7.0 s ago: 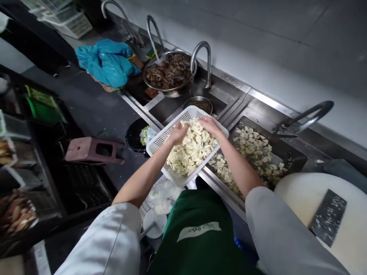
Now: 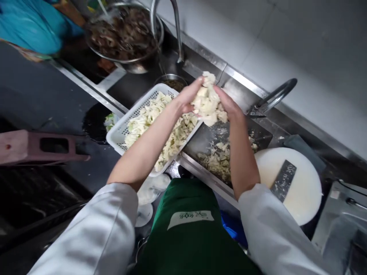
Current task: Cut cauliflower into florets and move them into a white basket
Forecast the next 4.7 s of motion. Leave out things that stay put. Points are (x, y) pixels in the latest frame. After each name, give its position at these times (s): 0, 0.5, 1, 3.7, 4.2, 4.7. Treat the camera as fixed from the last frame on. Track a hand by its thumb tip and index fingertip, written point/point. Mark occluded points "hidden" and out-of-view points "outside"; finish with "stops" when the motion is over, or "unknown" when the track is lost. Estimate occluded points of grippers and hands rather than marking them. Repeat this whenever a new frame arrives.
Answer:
handful of cauliflower florets: hidden hidden hidden (204, 111) (156, 109) hidden

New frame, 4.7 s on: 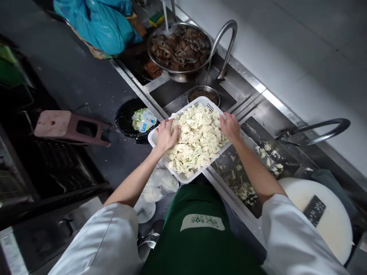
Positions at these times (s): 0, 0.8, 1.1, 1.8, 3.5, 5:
small cauliflower piece: hidden (163, 186) (141, 212) (121, 197) (185, 105) hidden
left hand: (179, 127)/(176, 122) (160, 181)/(168, 183) (132, 210)/(138, 209) (119, 193)/(122, 193) (186, 108)/(187, 107) (219, 162)/(216, 158)

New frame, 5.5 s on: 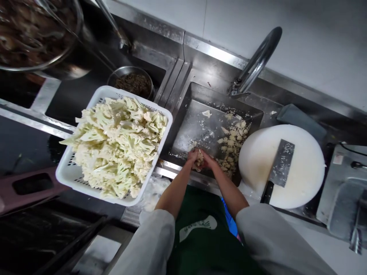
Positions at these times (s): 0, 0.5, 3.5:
handful of cauliflower bits: (199, 160) (127, 137) hidden
handful of cauliflower florets: (234, 143) (234, 143) (130, 99)
left hand: (198, 148)/(200, 152) (107, 126)/(120, 119) (132, 88)/(138, 91)
right hand: (200, 148)/(193, 156) (121, 122)/(116, 120) unknown

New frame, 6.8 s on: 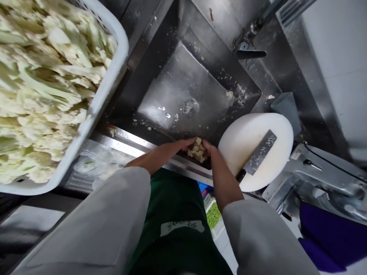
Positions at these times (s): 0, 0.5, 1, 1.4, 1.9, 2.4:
handful of cauliflower bits: (198, 150) (201, 141) hidden outside outside outside
left hand: (200, 138)/(201, 147) (205, 128)/(206, 136) unknown

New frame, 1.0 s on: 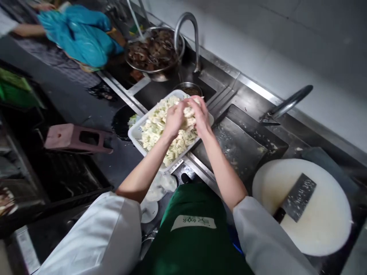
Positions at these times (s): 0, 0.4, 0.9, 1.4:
handful of cauliflower bits: (189, 115) (134, 129) (141, 130) (144, 131)
left hand: (184, 100)/(187, 104) (120, 122)/(130, 122) (134, 125)/(135, 121) (136, 121)/(144, 120)
right hand: (191, 99)/(190, 98) (116, 121)/(125, 117) (137, 126)/(142, 123) (138, 129)/(138, 127)

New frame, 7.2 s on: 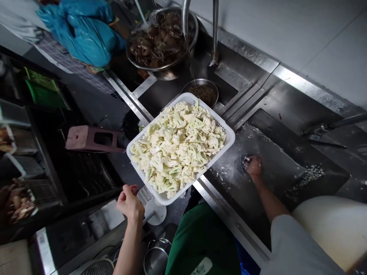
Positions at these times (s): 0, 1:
left hand: (125, 186)/(129, 192) (147, 132)/(150, 136)

